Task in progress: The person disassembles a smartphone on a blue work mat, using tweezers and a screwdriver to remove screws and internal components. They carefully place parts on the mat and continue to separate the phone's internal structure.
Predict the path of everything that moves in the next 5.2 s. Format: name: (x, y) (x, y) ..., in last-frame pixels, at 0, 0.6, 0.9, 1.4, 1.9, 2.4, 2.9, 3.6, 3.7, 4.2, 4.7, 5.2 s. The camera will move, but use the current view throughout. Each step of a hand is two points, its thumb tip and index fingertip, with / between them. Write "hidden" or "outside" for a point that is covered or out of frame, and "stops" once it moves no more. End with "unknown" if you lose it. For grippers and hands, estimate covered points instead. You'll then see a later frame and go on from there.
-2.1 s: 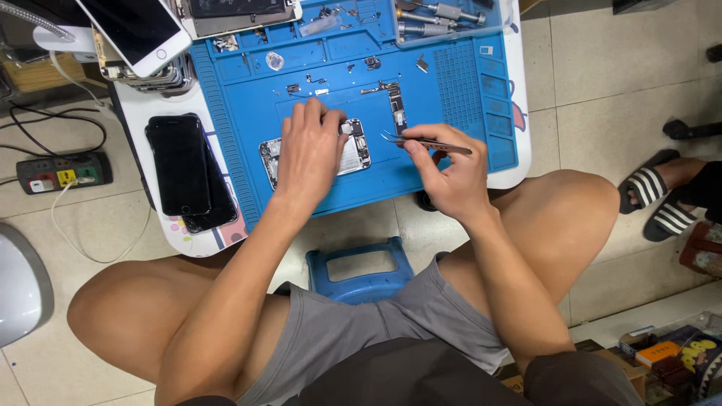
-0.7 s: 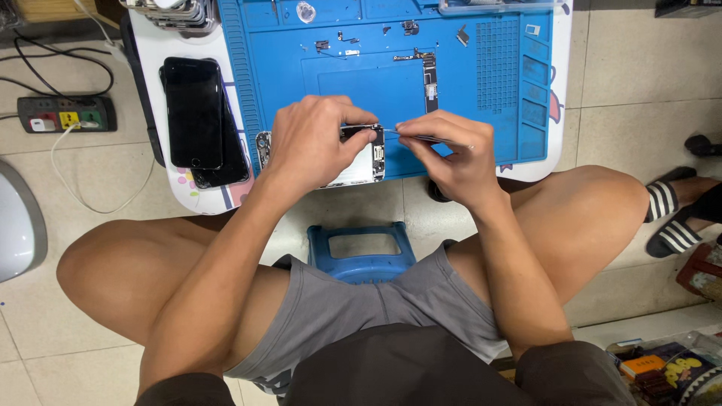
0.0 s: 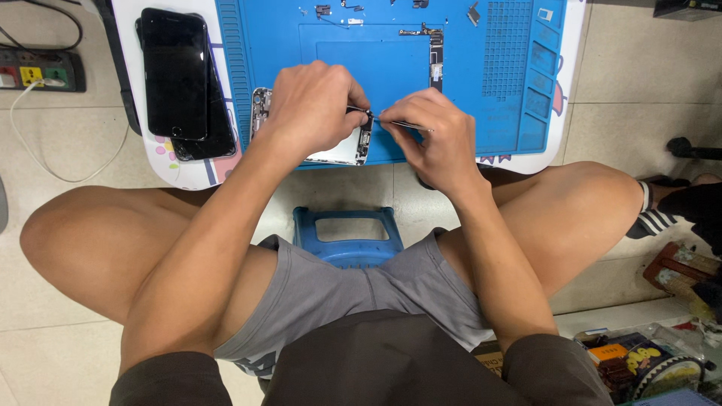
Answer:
metal tweezers: (404, 124) (406, 124) (409, 120) (402, 121) (409, 103) (406, 112) (401, 111) (406, 115) (410, 111) (411, 111) (404, 116) (410, 111)

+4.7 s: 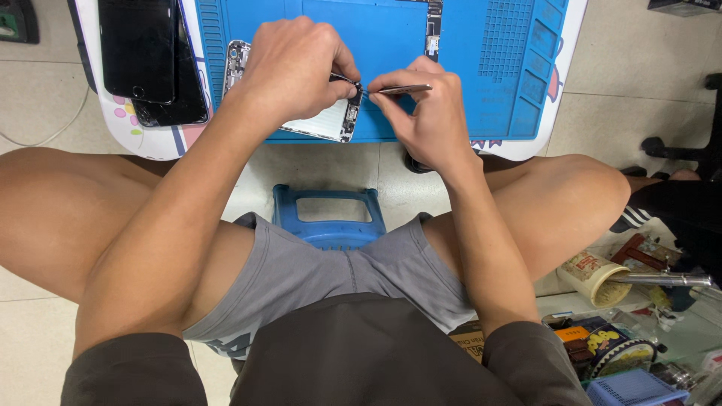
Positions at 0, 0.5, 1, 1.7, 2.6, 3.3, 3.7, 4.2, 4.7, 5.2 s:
metal tweezers: (398, 89) (406, 83) (402, 86) (391, 86) (395, 88) (394, 80) (401, 84) (395, 84) (415, 67) (407, 75)
left hand: (351, 87)/(354, 80) (352, 86)/(354, 77) (351, 86)/(354, 79) (351, 86)/(354, 81) (350, 85)/(354, 80) (352, 87)/(354, 80) (352, 85)/(353, 79) (350, 80)/(355, 73) (363, 65)/(366, 58) (364, 66)/(367, 61)
right hand: (373, 90)/(369, 90) (374, 88)/(371, 93) (377, 91)/(372, 87) (372, 92)/(373, 82) (370, 91)/(369, 87) (366, 88)/(366, 85) (370, 90)/(370, 96) (370, 85)/(371, 80) (382, 67)/(381, 68) (381, 71)/(380, 70)

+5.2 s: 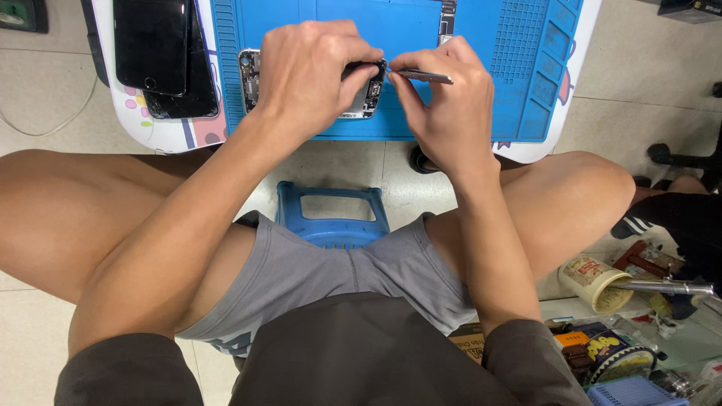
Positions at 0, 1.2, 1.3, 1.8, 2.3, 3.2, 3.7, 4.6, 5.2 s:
metal tweezers: (420, 74) (419, 83) (420, 85) (419, 89) (419, 86) (414, 73) (421, 72) (426, 72) (448, 68)
right hand: (394, 69)/(393, 68) (387, 71)/(387, 70) (388, 72)/(388, 71) (395, 72)/(391, 69) (395, 68)/(392, 67) (396, 65)/(390, 62) (394, 66)/(388, 62) (396, 67)/(392, 64) (410, 63)/(410, 58)

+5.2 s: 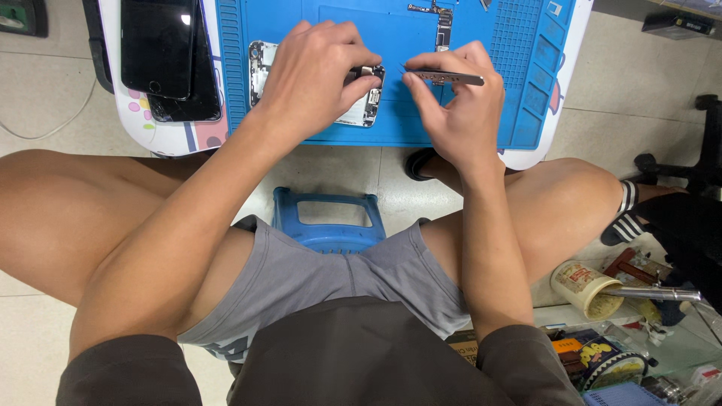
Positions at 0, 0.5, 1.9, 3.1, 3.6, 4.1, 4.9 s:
metal tweezers: (443, 77) (465, 76) (456, 88) (447, 96) (380, 71) (365, 82) (417, 99)
left hand: (380, 81)/(378, 61) (368, 78)/(367, 62) (348, 74)/(331, 69) (341, 92)/(337, 100) (355, 65)/(322, 97) (341, 83)/(338, 65) (335, 90)/(342, 67)
right hand: (407, 72)/(408, 67) (432, 67)/(433, 62) (423, 78)/(423, 75) (420, 80)/(403, 80) (385, 68)/(378, 68) (366, 84)/(372, 63) (409, 83)/(413, 94)

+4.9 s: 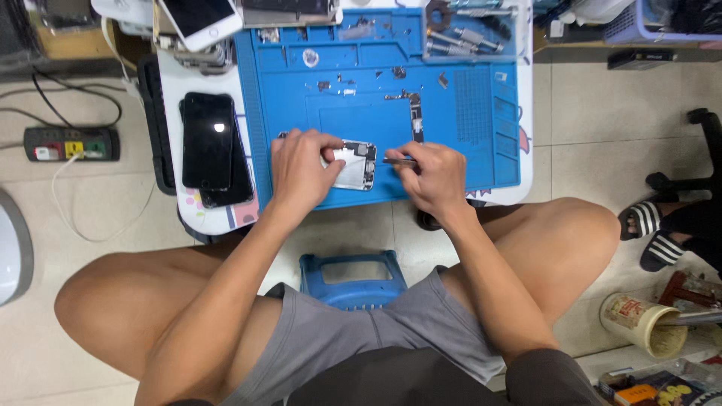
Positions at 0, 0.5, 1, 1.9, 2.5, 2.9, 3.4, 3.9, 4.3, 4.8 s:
metal tweezers: (400, 161) (468, 188) (466, 200) (442, 182) (444, 182) (441, 180) (441, 168) (437, 147) (439, 139) (496, 126)
small black speaker module: (358, 149) (358, 149) (358, 149) (365, 148) (364, 149) (364, 147) (367, 145) (377, 138) (386, 137) (366, 119)
left hand: (337, 165)/(340, 148) (351, 160)/(342, 146) (352, 151)/(342, 149) (355, 145)/(348, 145) (355, 147)/(351, 142) (362, 151)/(361, 138) (367, 148)/(368, 138) (378, 140)/(376, 126) (395, 141)/(396, 129) (370, 117)/(379, 112)
right hand: (391, 151)/(397, 159) (454, 171)/(451, 179) (449, 186)/(449, 187) (427, 171)/(430, 176) (428, 164)/(428, 171) (425, 164)/(425, 169) (430, 155)/(430, 162) (416, 144)/(406, 142) (402, 142)/(401, 141) (490, 110)/(448, 109)

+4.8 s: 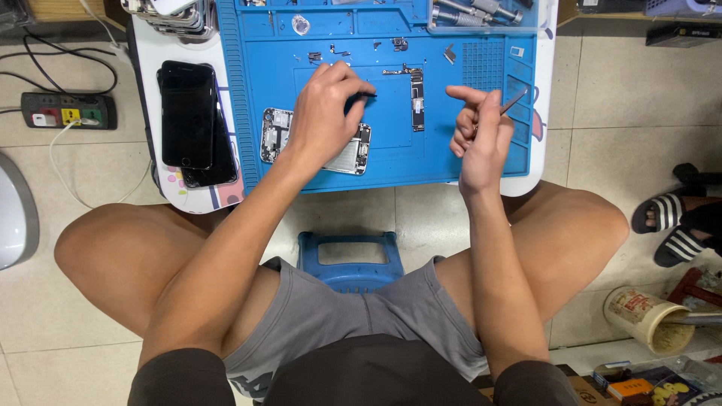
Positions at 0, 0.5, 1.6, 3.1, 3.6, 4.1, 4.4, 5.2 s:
metal tweezers: (501, 112) (504, 114) (461, 169) (434, 162) (424, 165) (439, 163) (497, 134) (484, 139)
small black speaker module: (359, 98) (360, 95) (425, 161) (416, 151) stops
left hand: (363, 96)/(373, 91) (355, 96)/(367, 85) (389, 156)/(394, 150) (400, 173)/(403, 165) (400, 174)/(404, 161) (395, 167)/(401, 155) (352, 79)/(351, 73) (332, 108)/(349, 101)
right hand: (494, 94)/(449, 90) (493, 100)/(449, 97) (434, 171)/(433, 175) (417, 166)/(424, 160) (419, 167)/(421, 158) (418, 171)/(427, 162) (487, 133)/(461, 153) (463, 139)/(467, 142)

